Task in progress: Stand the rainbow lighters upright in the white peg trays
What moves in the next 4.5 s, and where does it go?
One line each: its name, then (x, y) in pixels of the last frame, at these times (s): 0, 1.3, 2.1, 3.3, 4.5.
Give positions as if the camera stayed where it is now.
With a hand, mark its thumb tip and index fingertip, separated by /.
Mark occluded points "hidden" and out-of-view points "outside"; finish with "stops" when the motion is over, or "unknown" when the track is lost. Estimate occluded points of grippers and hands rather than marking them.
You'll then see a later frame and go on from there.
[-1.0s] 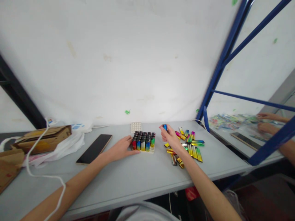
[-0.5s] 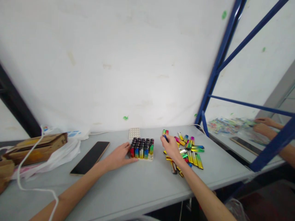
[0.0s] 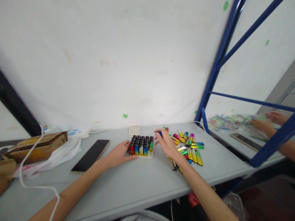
blue rainbow lighter: (160, 134) (151, 149) stops
red rainbow lighter: (167, 130) (167, 130) (167, 130) (160, 139) (163, 136)
right hand: (157, 134)/(154, 133) (149, 150)/(155, 150) (161, 142)/(161, 139) (156, 137)/(156, 133) (157, 133)/(158, 140)

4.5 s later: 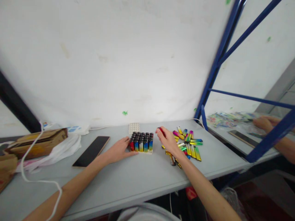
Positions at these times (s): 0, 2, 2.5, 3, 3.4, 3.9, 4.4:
white peg tray filled with lighters: (142, 147) (148, 139) (151, 134) (153, 131) (152, 125) (153, 122) (154, 123)
red rainbow lighter: (162, 133) (157, 138) (159, 134) (161, 130) (159, 123) (160, 121) (162, 120)
left hand: (138, 152)/(134, 147) (146, 144)/(140, 138) unknown
right hand: (157, 130)/(158, 136) (171, 125)/(171, 125) (172, 123)/(170, 123) (169, 125)/(167, 125) (169, 126)/(167, 126) (167, 128)/(165, 127) (166, 128)/(163, 128)

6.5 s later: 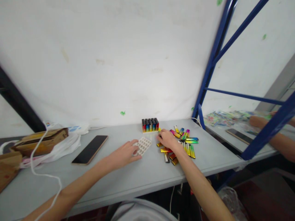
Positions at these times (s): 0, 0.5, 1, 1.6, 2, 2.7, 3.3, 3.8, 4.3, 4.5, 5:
white peg tray: (143, 145) (148, 143) (148, 144) (149, 144) (149, 144) (150, 144) (150, 141) (148, 140) (148, 143) (149, 144) (150, 142)
green rainbow lighter: (160, 131) (160, 134) (159, 136) (158, 129) (151, 129) (155, 130) (160, 130) (155, 130) (145, 133) (144, 136) (142, 136)
left hand: (141, 157)/(136, 158) (141, 151)/(142, 140) (142, 152)/(142, 141) (144, 153)/(143, 142) (144, 153)/(143, 142) (144, 153)/(144, 140) (144, 149)/(144, 135) (145, 149)/(144, 134) (144, 150)/(143, 135) (145, 152)/(144, 136) (144, 149)/(142, 139)
right hand: (159, 136)/(159, 137) (162, 136)/(158, 133) (159, 138)/(157, 136) (160, 129)/(159, 127) (154, 130)/(153, 127) (157, 124)/(154, 126) (157, 127)/(160, 135) (150, 130)/(152, 134) (145, 134)/(145, 136) (143, 138)/(143, 138) (167, 129)/(167, 129)

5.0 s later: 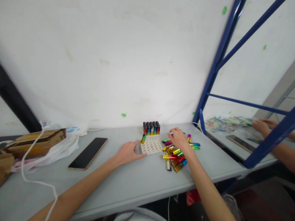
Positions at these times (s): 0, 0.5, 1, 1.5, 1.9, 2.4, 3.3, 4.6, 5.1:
magenta rainbow lighter: (174, 137) (174, 137) (172, 134) (165, 128) (161, 139) (159, 140) (142, 143) stops
silver and gold lighter: (177, 134) (177, 134) (177, 134) (177, 134) (177, 134) (177, 134) (177, 134) (176, 132) (169, 128)
right hand: (169, 133)/(169, 133) (174, 139)/(174, 137) (173, 133)/(172, 135) (164, 126)/(163, 122) (162, 126)/(160, 142) (159, 132)/(159, 142) (145, 143)/(144, 141) (176, 132)/(177, 132) (171, 132)/(167, 128)

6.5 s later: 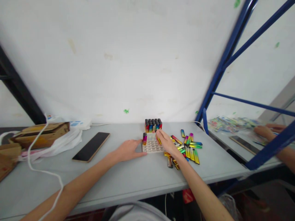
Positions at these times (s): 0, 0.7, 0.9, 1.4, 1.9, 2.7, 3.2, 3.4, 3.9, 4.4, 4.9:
silver and gold lighter: (159, 139) (147, 142) stops
green rainbow lighter: (166, 138) (166, 138) (166, 138) (166, 138) (166, 138) (164, 128) (163, 132) (163, 134) (155, 135) (148, 143) (147, 144)
right hand: (157, 131)/(154, 136) (147, 141)/(147, 142) (146, 141)/(146, 141) (147, 140)/(148, 142) (168, 135)/(166, 135) (164, 126)/(161, 125) unknown

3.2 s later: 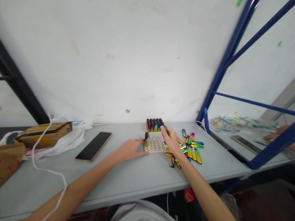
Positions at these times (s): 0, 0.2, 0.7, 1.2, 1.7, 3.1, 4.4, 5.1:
green rainbow lighter: (165, 132) (165, 133) (157, 135) (150, 142) (149, 143) (147, 145) (147, 145) hidden
magenta rainbow lighter: hidden hidden hidden hidden hidden (165, 131) (151, 143) (147, 145)

